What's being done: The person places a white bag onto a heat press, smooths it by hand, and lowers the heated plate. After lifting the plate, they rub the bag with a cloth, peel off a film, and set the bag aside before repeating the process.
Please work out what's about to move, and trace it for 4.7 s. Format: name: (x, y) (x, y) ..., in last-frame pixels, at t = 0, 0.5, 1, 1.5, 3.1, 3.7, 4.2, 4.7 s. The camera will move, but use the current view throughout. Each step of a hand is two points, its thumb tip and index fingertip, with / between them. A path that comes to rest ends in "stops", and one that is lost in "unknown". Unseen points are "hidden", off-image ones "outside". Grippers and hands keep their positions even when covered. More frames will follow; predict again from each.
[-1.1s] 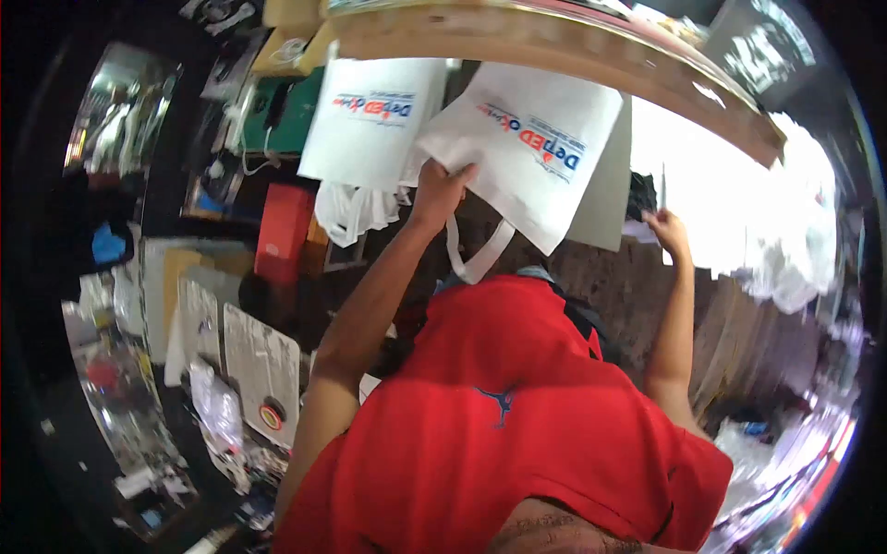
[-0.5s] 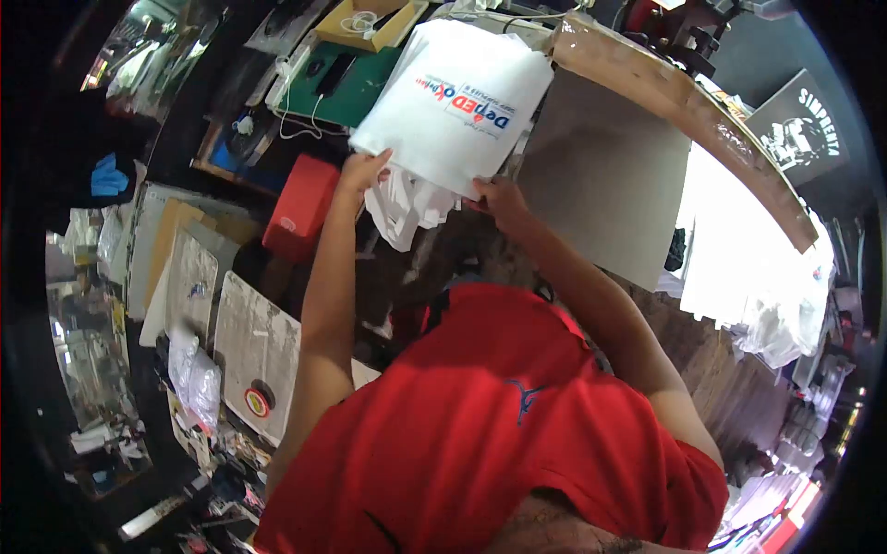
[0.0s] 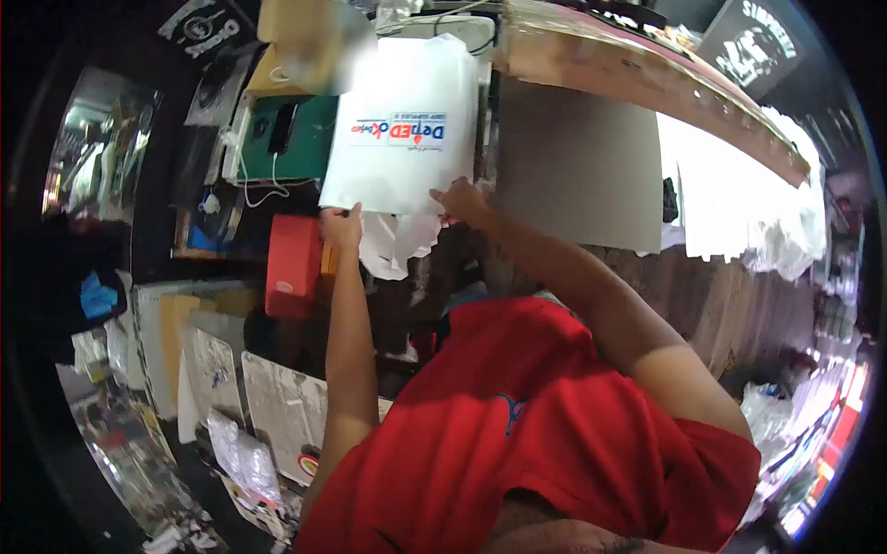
white tote bag with printed logo: (402, 127) (426, 133) (512, 131) (437, 139) (440, 132) stops
plain white tote bag: (715, 194) (722, 196) (713, 192) (715, 194) (704, 239) (621, 194) (601, 189) (592, 186)
left hand: (360, 203)/(352, 209) (399, 174)/(402, 193) (449, 133)/(426, 152) (402, 205)/(379, 221) (613, 183)/(629, 201) (558, 198)/(555, 186) (535, 202)/(520, 188) (532, 206)/(515, 203)
right hand: (435, 194)/(441, 191) (689, 223)/(686, 224) (708, 235)/(713, 238) (723, 255)/(718, 255) (641, 317)/(641, 316) (626, 317)/(621, 315) (645, 263)/(654, 261) (622, 237)/(639, 219)

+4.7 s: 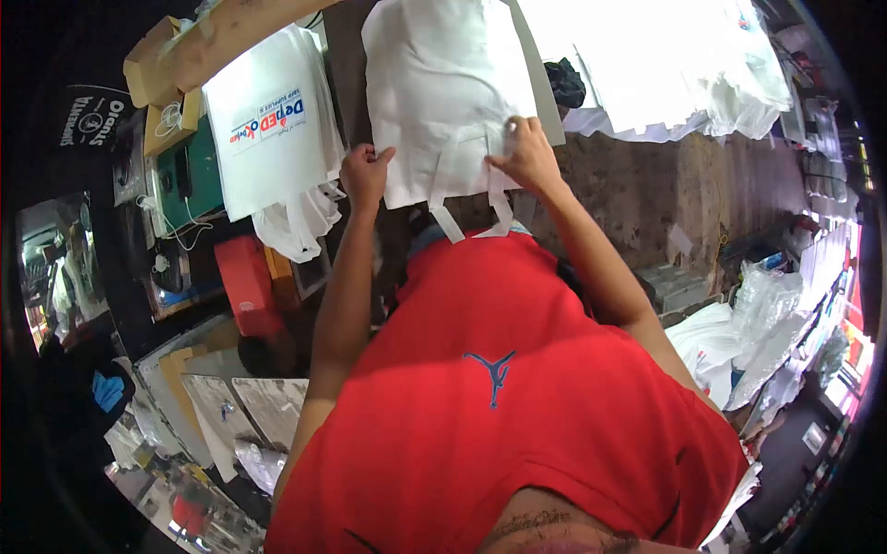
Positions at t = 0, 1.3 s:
left hand: (392, 147)/(376, 151) (392, 191)/(386, 198)
right hand: (501, 140)/(513, 113) (542, 168)/(537, 166)

